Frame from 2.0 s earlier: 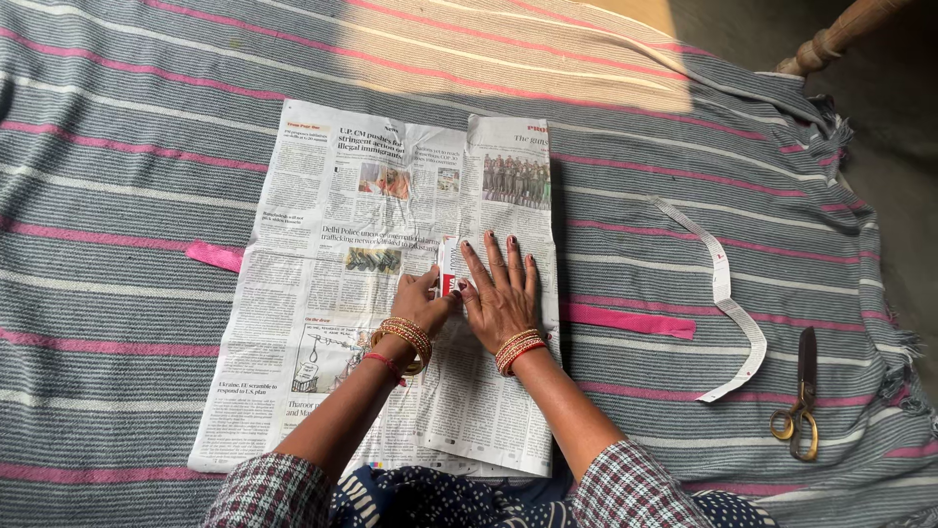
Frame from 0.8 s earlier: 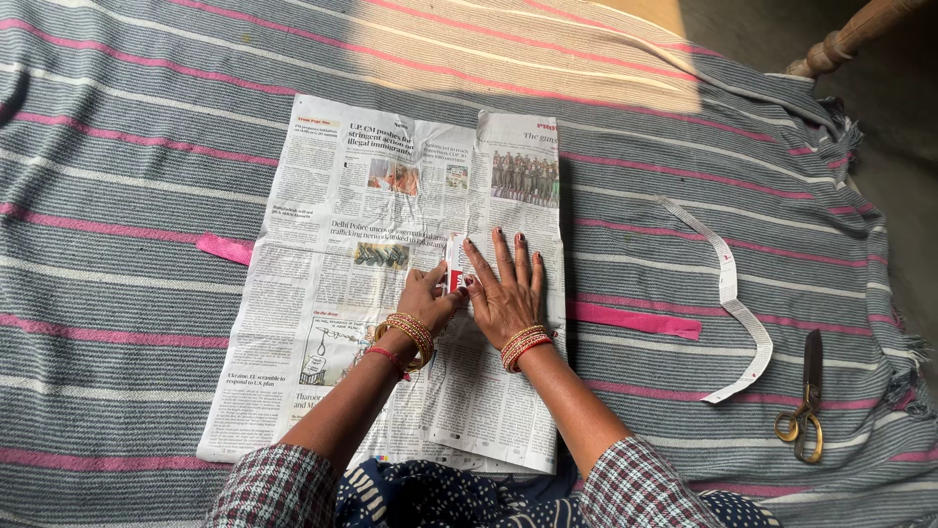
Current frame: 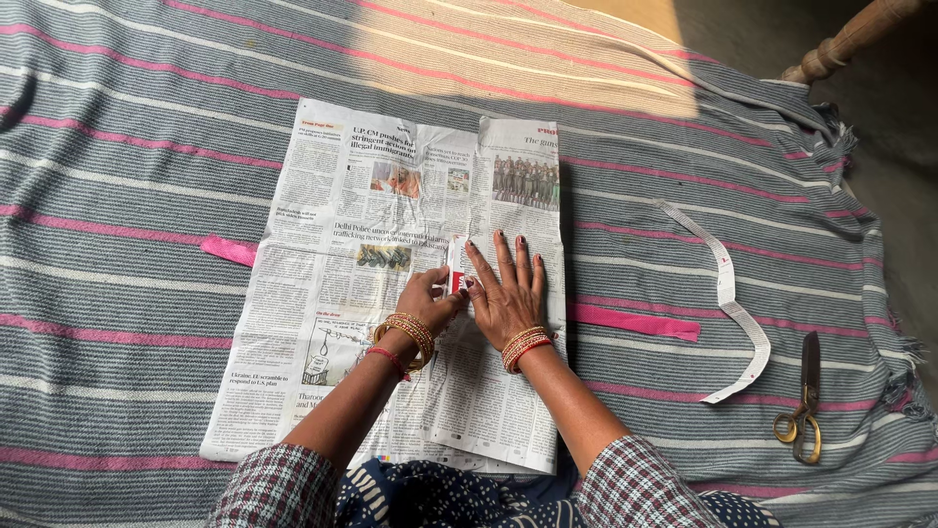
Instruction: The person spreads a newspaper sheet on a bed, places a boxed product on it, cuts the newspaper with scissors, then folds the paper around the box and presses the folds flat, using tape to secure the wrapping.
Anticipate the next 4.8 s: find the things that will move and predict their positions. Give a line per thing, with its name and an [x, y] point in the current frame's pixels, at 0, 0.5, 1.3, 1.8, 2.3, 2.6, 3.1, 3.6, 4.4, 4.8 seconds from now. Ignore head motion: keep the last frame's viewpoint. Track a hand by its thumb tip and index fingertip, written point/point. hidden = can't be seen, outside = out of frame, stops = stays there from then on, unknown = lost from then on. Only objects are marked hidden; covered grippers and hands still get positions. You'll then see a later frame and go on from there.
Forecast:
newspaper sheet: [407, 285] [408, 283] [411, 287] [411, 286] [410, 286] [410, 286] [412, 285] [407, 281] [446, 285] [469, 283]
left hand: [464, 296]/[444, 269] [462, 293]/[445, 269] [439, 297]/[435, 264] [439, 288]/[449, 269] [352, 265]/[316, 236] [300, 283]/[239, 251] [290, 281]/[234, 247] [306, 244]/[299, 236] [440, 241]/[444, 224] [460, 254]/[469, 241]
right hand: [470, 281]/[468, 244] [469, 282]/[468, 244] [444, 298]/[475, 240] [449, 295]/[474, 239] [444, 295]/[472, 241] [441, 297]/[470, 243] [441, 277]/[469, 241] [473, 270]/[486, 235] [465, 286]/[486, 251] [459, 293]/[478, 253]

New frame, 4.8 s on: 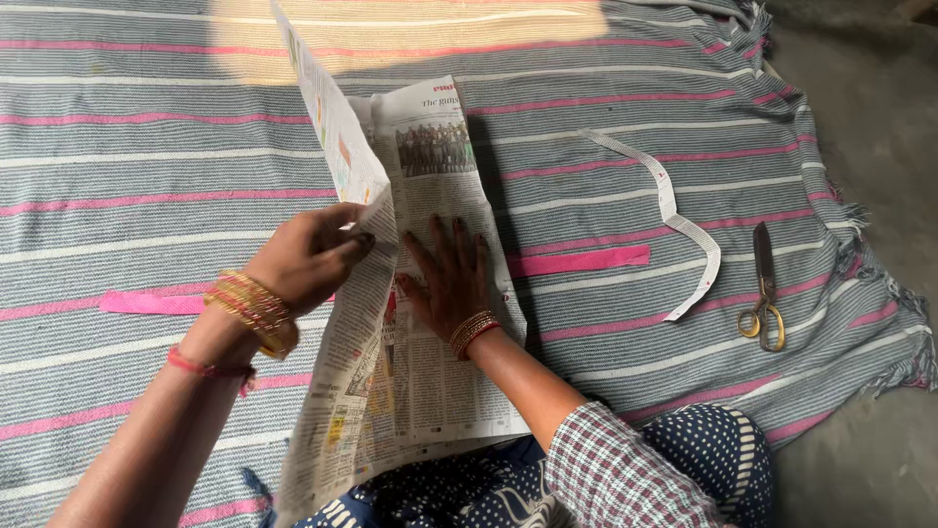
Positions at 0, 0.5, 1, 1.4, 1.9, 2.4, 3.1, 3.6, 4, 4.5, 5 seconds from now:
newspaper sheet: [403, 267] [383, 271] [360, 272] [360, 269] [400, 267] [407, 268] [403, 271] [413, 274] [426, 271] [437, 270] [439, 270]
left hand: [374, 242]/[386, 225] [316, 238]/[334, 220] [341, 255]/[349, 236] [346, 254]/[350, 236] [368, 250]/[360, 236] [382, 259]/[363, 238] [344, 252]/[363, 266] [384, 249]/[360, 218] [394, 239]/[374, 204] [402, 244]/[355, 209] [404, 244]/[361, 212]
right hand: [401, 278]/[409, 232] [399, 282]/[407, 236] [401, 282]/[404, 234] [401, 282]/[404, 234] [398, 282]/[406, 237] [422, 268]/[426, 252] [399, 280]/[408, 234] [413, 290]/[426, 250] [408, 328]/[403, 301] [446, 307]/[432, 294] [464, 292]/[449, 284]

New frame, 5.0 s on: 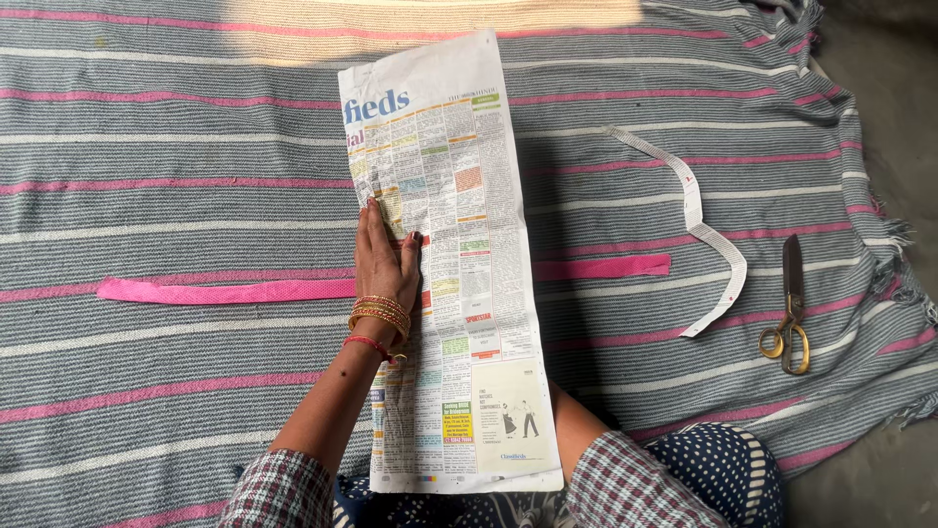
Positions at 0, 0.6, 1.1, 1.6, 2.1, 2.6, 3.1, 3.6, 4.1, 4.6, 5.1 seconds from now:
left hand: [413, 238]/[370, 202] [413, 235]/[371, 197] [437, 244]/[404, 195] [462, 264]/[427, 207] [482, 253]/[448, 199] [486, 244]/[454, 195] [487, 240]/[456, 193] [487, 240]/[454, 193] [484, 237]/[448, 187] [420, 281]/[363, 244] [419, 280]/[374, 246]
right hand: [472, 292]/[458, 282] [502, 261]/[503, 255] [481, 276]/[480, 260] [493, 268]/[478, 263] [505, 265]/[474, 261] [506, 258]/[472, 247] [527, 257]/[481, 256] [503, 264]/[509, 247] [511, 260]/[516, 266] [514, 256]/[520, 261] [514, 253]/[519, 261]

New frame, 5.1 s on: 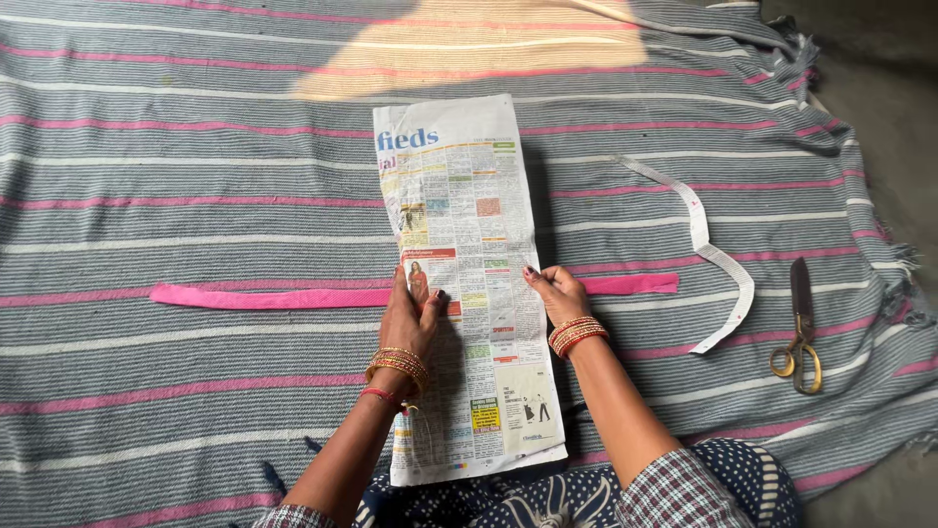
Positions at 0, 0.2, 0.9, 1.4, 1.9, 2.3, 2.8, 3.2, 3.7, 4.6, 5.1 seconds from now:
left hand: [437, 295]/[397, 263] [438, 293]/[396, 262] [444, 293]/[401, 264] [449, 296]/[412, 272] [450, 296]/[413, 271] [449, 296]/[392, 259] [449, 300]/[392, 259] [454, 281]/[440, 238] [467, 292]/[456, 245] [458, 298]/[448, 251] [458, 297]/[448, 248]
right hand: [528, 273]/[533, 281] [527, 271]/[530, 279] [530, 276]/[535, 285] [530, 277]/[535, 284] [526, 272]/[534, 263] [461, 278]/[459, 242] [458, 283]/[455, 241] [462, 285]/[468, 237] [487, 282]/[512, 235] [504, 282]/[512, 282] [508, 295]/[517, 314]

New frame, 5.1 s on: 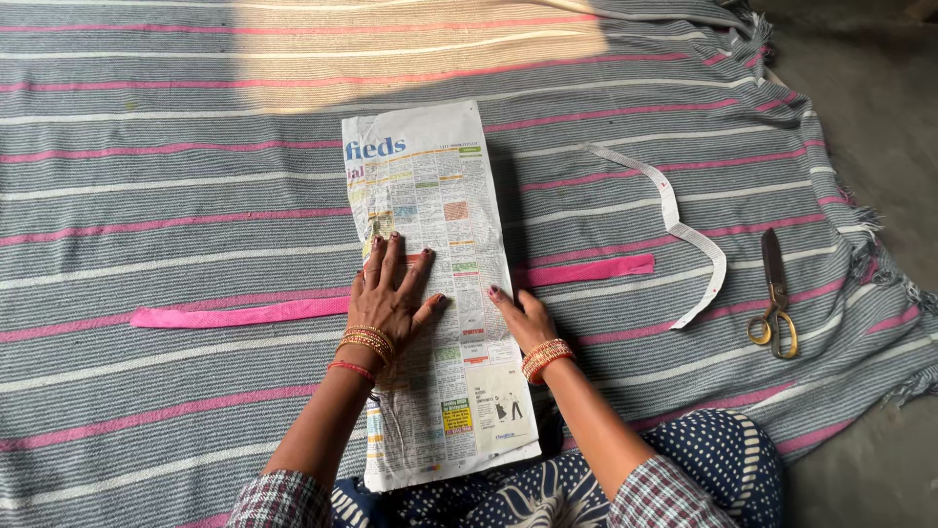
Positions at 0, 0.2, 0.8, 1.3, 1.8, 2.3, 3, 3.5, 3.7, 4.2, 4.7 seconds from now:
left hand: [440, 297]/[426, 250] [440, 296]/[427, 249] [450, 319]/[426, 249] [439, 311]/[419, 251] [436, 311]/[418, 253] [444, 312]/[423, 250] [440, 333]/[425, 251] [444, 345]/[427, 250] [444, 343]/[428, 249] [447, 342]/[428, 248] [442, 309]/[428, 247]
right hand: [491, 291]/[502, 309] [489, 327]/[495, 323] [519, 372]/[515, 353] [506, 345]/[504, 338] [514, 394]/[505, 394] [540, 355]/[543, 334] [468, 325]/[448, 270] [511, 318]/[529, 282] [501, 340]/[513, 322] [500, 389]/[511, 367] [517, 374]/[502, 362]

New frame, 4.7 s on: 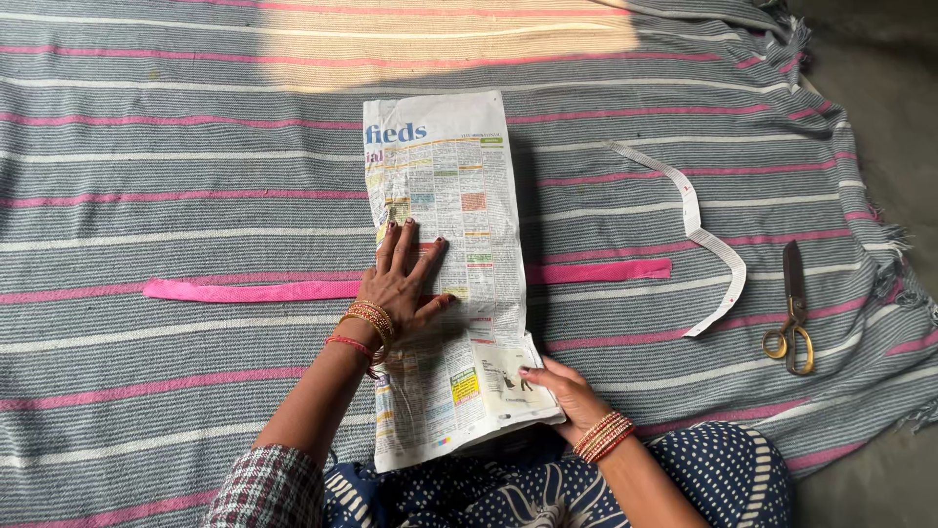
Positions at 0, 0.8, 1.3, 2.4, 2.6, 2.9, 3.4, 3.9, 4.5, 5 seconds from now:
left hand: [451, 301]/[442, 238] [438, 323]/[441, 240] [447, 319]/[421, 231] [380, 203]/[364, 218] [388, 210]/[379, 223] [374, 210]/[365, 220] [376, 213]/[363, 210] [449, 235]/[449, 229] [469, 268]/[451, 224] [469, 270]/[465, 228]
right hand: [525, 372]/[509, 359] [514, 312]/[517, 275] [441, 297]/[440, 245] [443, 303]/[442, 250] [442, 304]/[442, 253] [441, 304]/[442, 253] [439, 305]/[438, 253] [438, 307]/[450, 262] [480, 281]/[465, 233] [509, 229]/[516, 215]

